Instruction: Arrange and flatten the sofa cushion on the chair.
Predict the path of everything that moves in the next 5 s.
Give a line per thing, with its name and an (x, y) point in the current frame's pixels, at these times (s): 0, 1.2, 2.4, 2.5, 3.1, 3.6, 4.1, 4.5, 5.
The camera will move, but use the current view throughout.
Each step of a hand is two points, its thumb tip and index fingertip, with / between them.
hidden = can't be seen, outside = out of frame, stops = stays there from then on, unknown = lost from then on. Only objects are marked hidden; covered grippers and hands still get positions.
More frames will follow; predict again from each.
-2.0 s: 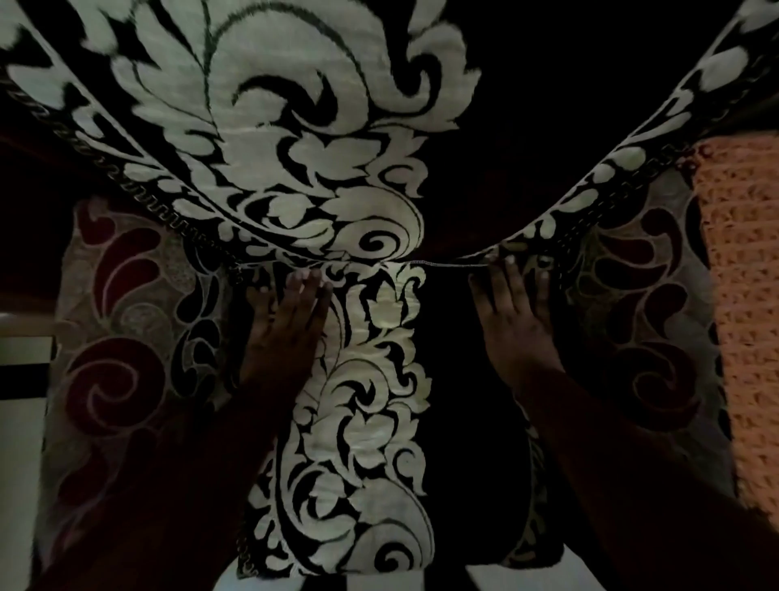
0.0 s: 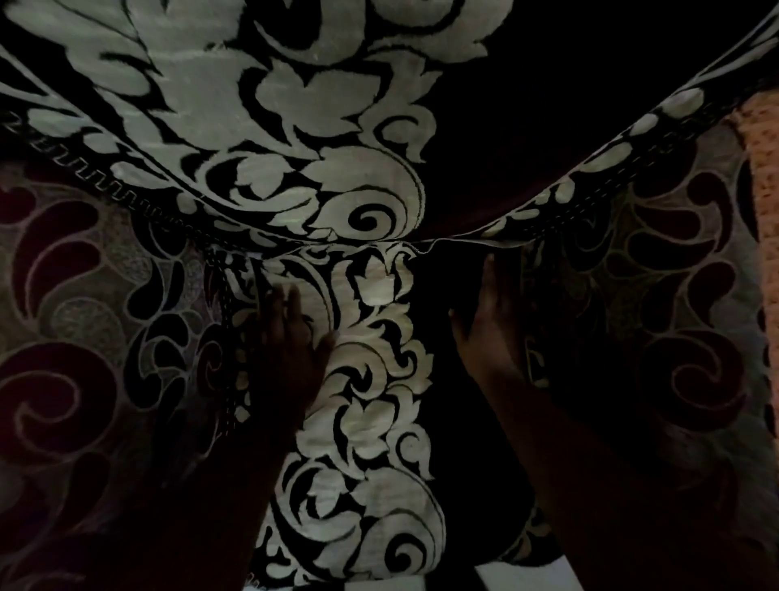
left hand: (330, 327)/(285, 291) (397, 429)/(368, 370) (353, 480)/(323, 431) (352, 535)/(331, 477) (372, 577)/(374, 511) (418, 540)/(432, 496) outside/(391, 487) outside/(256, 489) unknown
right hand: (452, 304)/(496, 256) (456, 373)/(496, 328) (413, 458)/(444, 407) (426, 505)/(451, 452) (388, 523)/(383, 475) (468, 525)/(507, 476) (468, 541)/(509, 463) outside/(570, 428) unknown

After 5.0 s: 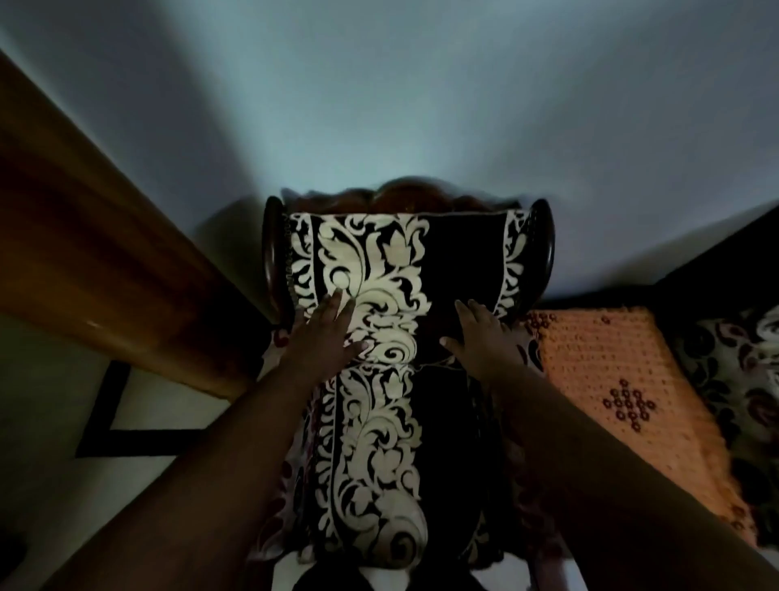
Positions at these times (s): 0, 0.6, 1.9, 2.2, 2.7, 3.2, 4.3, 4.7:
black and cream floral backrest cover: (408, 286) (411, 278) (415, 283) (430, 297) (447, 354) outside outside outside
left hand: (366, 341)/(351, 296) (349, 252)/(354, 218) (422, 271)/(434, 217) (382, 266)/(379, 251) (291, 276)/(306, 275) outside unknown
right hand: (442, 336)/(461, 299) (463, 252)/(468, 218) (476, 227)/(462, 216) (505, 198)/(486, 190) (533, 296)/(537, 254) (14, 572)/(37, 515) outside outside

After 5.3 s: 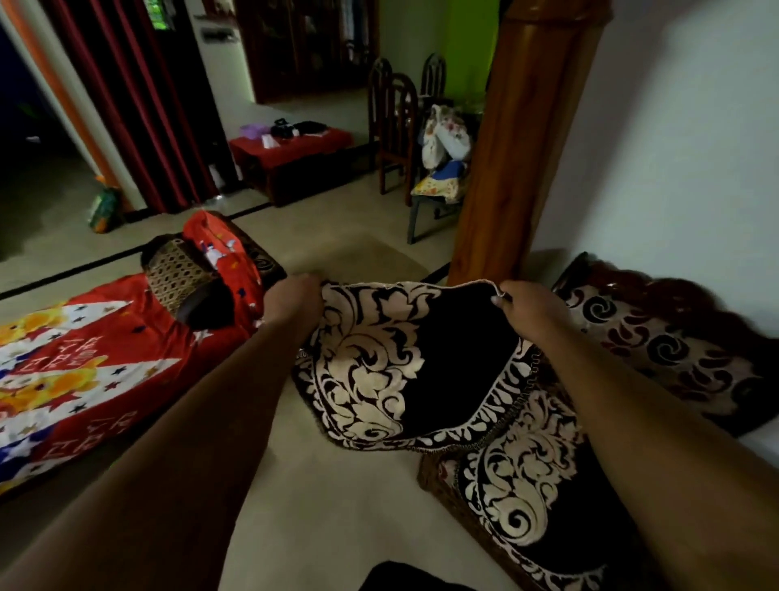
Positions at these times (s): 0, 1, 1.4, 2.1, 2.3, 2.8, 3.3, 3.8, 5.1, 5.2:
black and cream floral backrest cover: (414, 363) (638, 347) (648, 328) (660, 335) (660, 333) (652, 329) (643, 335) stops
left hand: (315, 293)/(322, 289) (571, 261)/(572, 263) (594, 262)/(592, 266) (602, 278)/(597, 278) (608, 275)/(603, 277) (594, 269)/(596, 272) (610, 318)/(606, 297) (614, 329)/(609, 305) (599, 282)/(611, 269) (595, 274)/(604, 265)
right hand: (494, 297)/(504, 306) (759, 317)/outside (765, 322)/(771, 324) (775, 364)/outside outside outside (692, 357)/(725, 346) (670, 363)/(705, 344) (727, 333)/(742, 320) (739, 337)/(751, 326)

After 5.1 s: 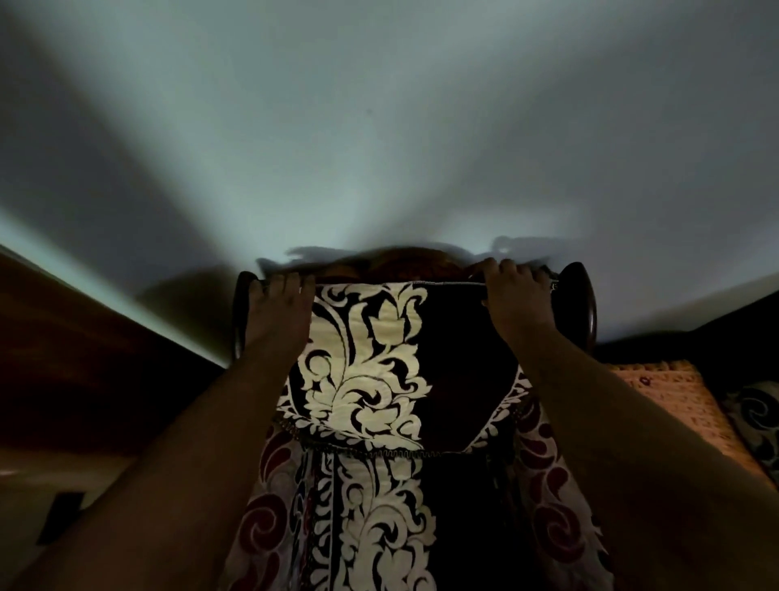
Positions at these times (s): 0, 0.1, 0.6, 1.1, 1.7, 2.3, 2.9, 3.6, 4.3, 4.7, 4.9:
black and cream floral backrest cover: (408, 363) (406, 366) (408, 353) (409, 353) (409, 351) (419, 337) stops
left hand: (298, 321)/(299, 281) (280, 314)/(286, 283) (267, 287)/(263, 288) (290, 305)/(289, 266) (326, 325)/(284, 278) (360, 413)/(351, 355) (402, 441)/(371, 398) outside unknown
right hand: (493, 304)/(498, 272) (506, 301)/(511, 273) (542, 269)/(538, 265) (490, 296)/(520, 259) (484, 309)/(528, 263) (450, 397)/(469, 339) (482, 441)/(503, 416) outside unknown

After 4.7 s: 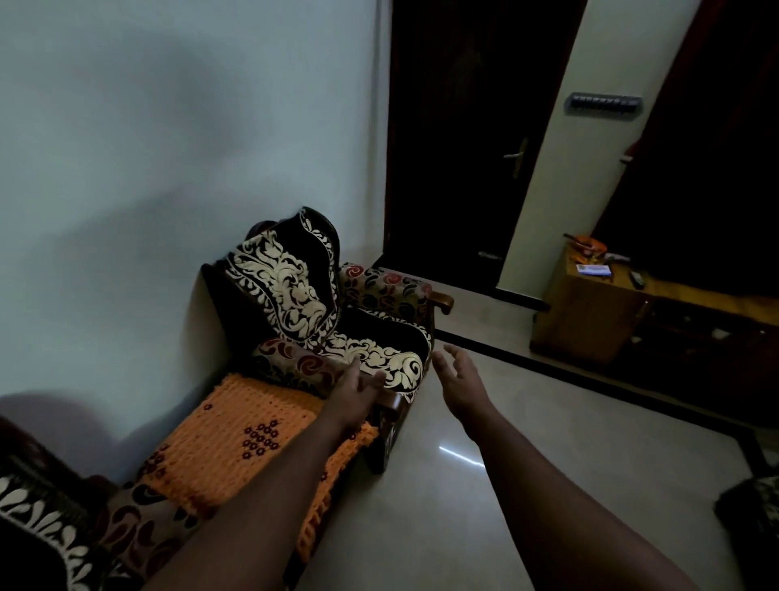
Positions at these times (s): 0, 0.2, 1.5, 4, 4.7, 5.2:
black and cream floral seat cover: (380, 350) (380, 350) (380, 350) (380, 355) (389, 323) (420, 292)
left hand: (386, 365)/(360, 352) (384, 345)/(362, 338) (408, 319)/(388, 332) (336, 358)/(318, 349) (367, 307)/(366, 322) (405, 294)/(399, 308)
right hand: (435, 352)/(443, 345) (434, 338)/(442, 337) (436, 293)/(438, 297) (361, 335)/(362, 337) (378, 305)/(372, 304) (414, 268)/(414, 267)

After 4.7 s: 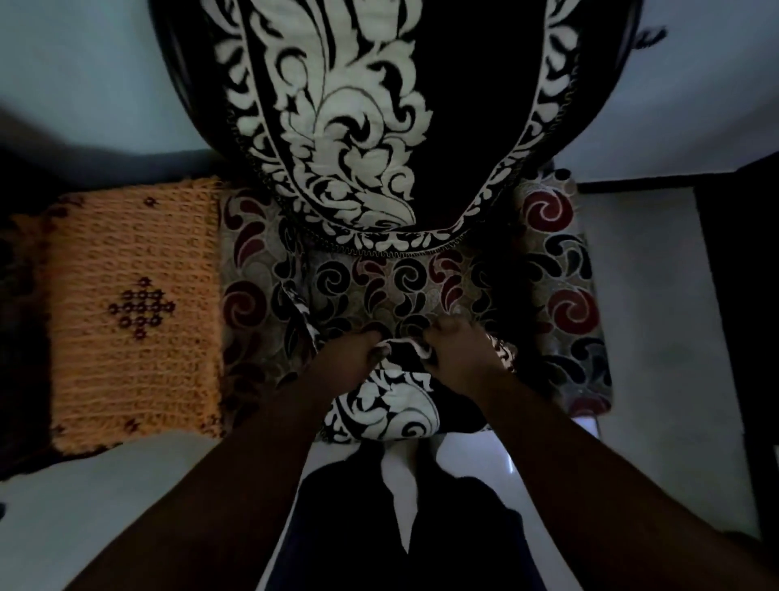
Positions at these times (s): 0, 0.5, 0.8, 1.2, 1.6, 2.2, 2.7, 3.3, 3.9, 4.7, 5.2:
black and cream floral seat cover: (411, 392) (473, 529) outside outside outside outside outside outside outside outside outside
left hand: (393, 347)/(376, 352) (390, 504)/(367, 477) outside/(370, 566) outside outside outside outside outside outside outside outside
right hand: (425, 359)/(429, 339) (520, 487)/(532, 478) outside outside outside outside outside outside outside outside outside

